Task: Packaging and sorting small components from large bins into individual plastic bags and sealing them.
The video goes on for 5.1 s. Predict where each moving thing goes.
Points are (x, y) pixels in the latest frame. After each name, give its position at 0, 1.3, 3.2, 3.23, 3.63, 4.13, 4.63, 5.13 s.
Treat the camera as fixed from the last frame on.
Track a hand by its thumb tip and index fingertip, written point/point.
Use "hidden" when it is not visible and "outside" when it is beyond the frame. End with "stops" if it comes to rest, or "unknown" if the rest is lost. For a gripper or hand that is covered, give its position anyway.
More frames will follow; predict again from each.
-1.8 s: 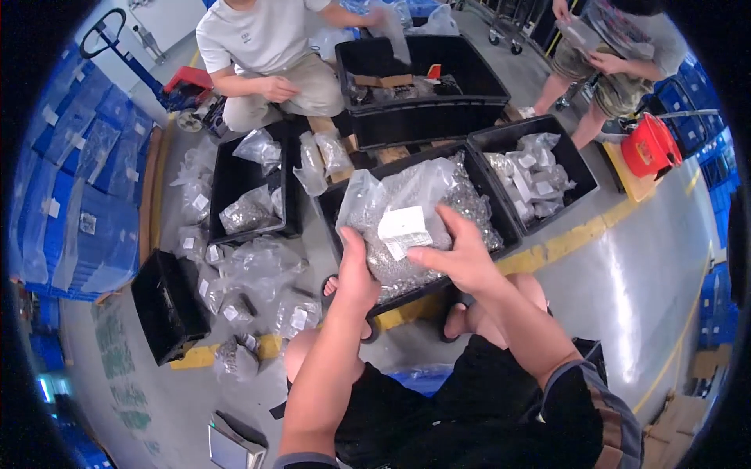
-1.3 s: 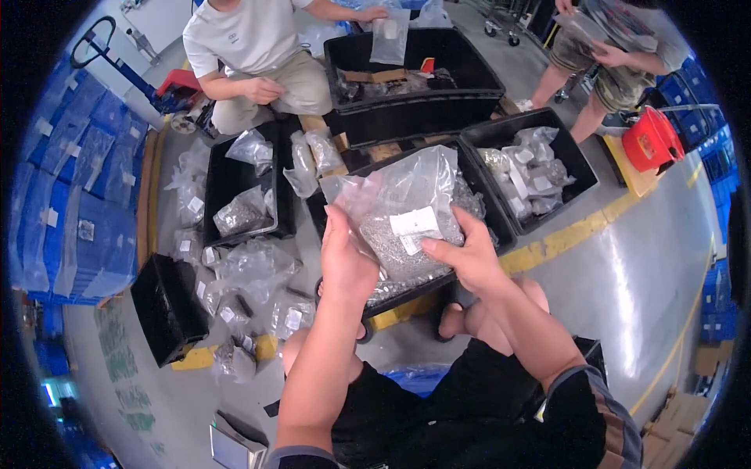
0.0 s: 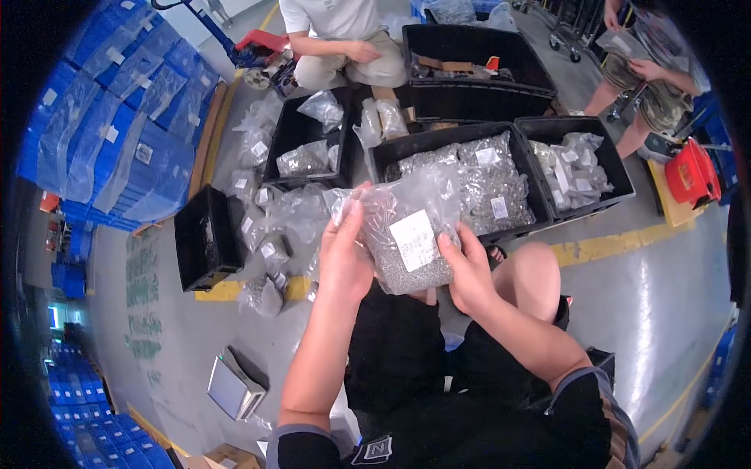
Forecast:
clear labeled bag of small metal parts: (404, 232) (402, 253) (442, 266) (445, 266) (456, 271) stops
left hand: (355, 204)/(369, 187) (374, 221)/(377, 201) (437, 218)/(439, 211) (437, 216)/(437, 207) (445, 243)/(449, 230) stops
right hand: (442, 236)/(434, 223) (396, 224)/(405, 205) (455, 224)/(456, 228) (458, 223)/(459, 228) (468, 227)/(466, 231) (468, 227)/(478, 235) (470, 233)/(472, 233) (464, 231)/(471, 236)

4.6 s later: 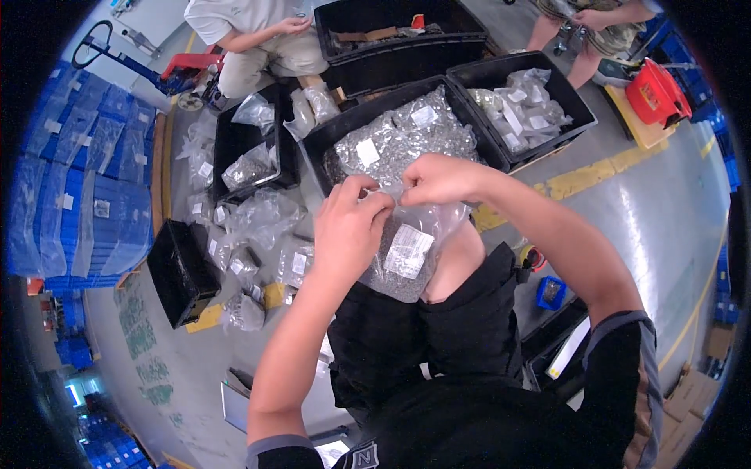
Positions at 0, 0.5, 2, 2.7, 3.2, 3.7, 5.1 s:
clear labeled bag of small metal parts: (407, 244) (406, 244) (411, 242) (417, 243) (431, 264) (445, 268) (444, 252)
left hand: (385, 213)/(387, 207) (383, 217)/(385, 209) (399, 217)/(388, 202) (389, 194)/(401, 201) (416, 230)/(422, 232) (434, 229)/(431, 228) (430, 218)/(423, 220)
right hand: (407, 204)/(412, 203) (401, 204)/(412, 207) (413, 197)/(417, 201) (415, 190)/(438, 196) (444, 200)/(445, 213) (449, 237)/(449, 223) (459, 219)/(468, 234)

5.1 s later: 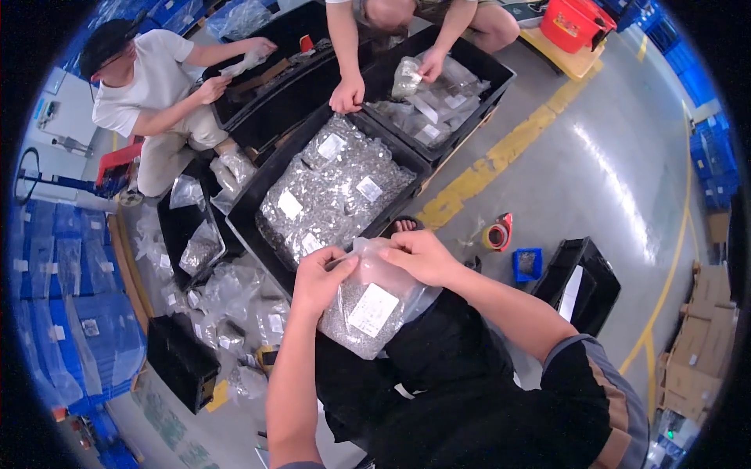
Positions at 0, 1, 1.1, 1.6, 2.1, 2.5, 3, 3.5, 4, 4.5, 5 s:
red tape dispenser with tape roll: (499, 233) (498, 232) (487, 233) (504, 233) (515, 225) (538, 204) (460, 242) (439, 283) (515, 240) (547, 260) (511, 250)
left hand: (355, 262)/(352, 265) (348, 261)/(345, 259) (339, 261)/(339, 262) (343, 268)/(341, 258) (366, 268)/(352, 261) (324, 268)/(316, 255) (351, 286)/(376, 281) (370, 306)/(373, 302) (271, 314)/(279, 309) (403, 260)/(452, 252) (390, 281)/(394, 274)
right hand: (383, 254)/(400, 263) (473, 248)/(478, 248) (487, 245)/(496, 244) (491, 241)/(493, 246) (514, 238)/(510, 234) (545, 229)/(539, 198) (491, 282)/(448, 227) (465, 304)/(429, 301) (539, 267)/(517, 246) (553, 283)/(564, 280) (545, 271)/(514, 272)

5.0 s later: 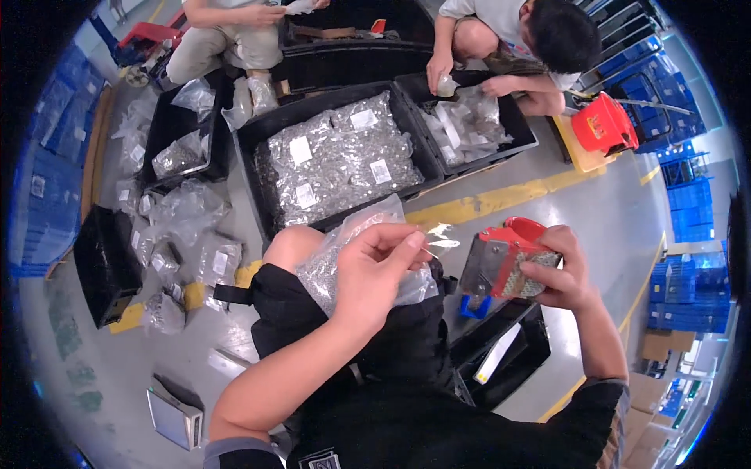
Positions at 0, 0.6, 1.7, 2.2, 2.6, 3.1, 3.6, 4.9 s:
red tape dispenser with tape roll: (509, 260) (494, 240) (448, 243) (428, 236) (438, 229) stops
strip of clear tape: (442, 240) (378, 244) hidden (398, 244) (415, 237) (397, 238) (395, 230) (380, 225)
left hand: (417, 239)/(419, 236) (317, 247)/(317, 250) (269, 210)/(268, 198) (388, 239)/(342, 244) (370, 249)/(371, 227) (347, 245)/(345, 235) (347, 232)/(342, 222) (339, 251)/(327, 254)
right hand: (531, 286)/(520, 270) (519, 265)/(497, 245) (448, 246)/(444, 250) (440, 225)/(446, 226) (468, 260)/(444, 220) (443, 233)/(446, 225) (442, 228)/(445, 221) (421, 202)/(425, 193)

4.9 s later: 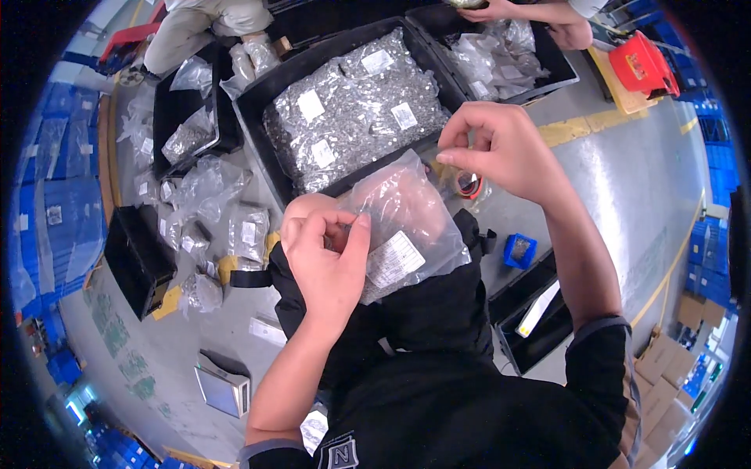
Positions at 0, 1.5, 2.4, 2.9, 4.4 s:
clear labeled bag of small metal parts: (401, 232) (392, 237) (394, 237) (382, 241) (376, 236)
strip of clear tape: (402, 188) (408, 167) (407, 174) (399, 180) hidden
left hand: (357, 220)/(345, 226) (408, 199)/(406, 188) (392, 174)/(387, 172) (390, 175)/(381, 167) (369, 185)/(371, 191)
right hand: (450, 157)/(454, 145) (440, 157)/(438, 139) (422, 192)/(424, 171) (406, 195)/(409, 188) (412, 176)/(417, 185)

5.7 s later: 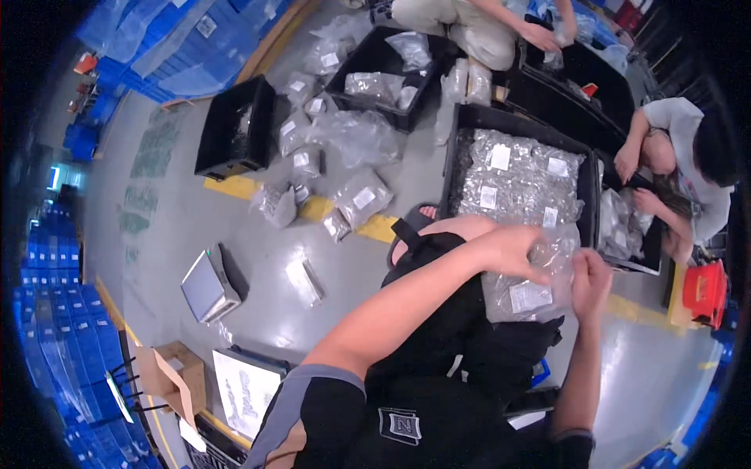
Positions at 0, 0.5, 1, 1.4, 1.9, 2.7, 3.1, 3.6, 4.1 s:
clear labeled bag of small metal parts: (530, 281) (467, 242) (442, 227) (384, 208) (378, 249) (407, 193) (441, 211) (459, 223) (439, 207)
left hand: (544, 275)/(549, 245) (461, 242)/(469, 235) (438, 250)/(440, 216) (391, 226)/(396, 207) (380, 254)/(387, 250) (395, 214)/(414, 188) (392, 202)/(393, 173) (412, 208)/(418, 183) (382, 186)/(412, 180)
right hand: (576, 253)/(573, 252) (542, 187)/(523, 189) (475, 248)/(480, 205) (435, 214)/(414, 191) (500, 206)/(496, 190) (438, 196)/(436, 182) (470, 224)/(465, 205) (491, 234)/(484, 210) (466, 195)/(459, 192)

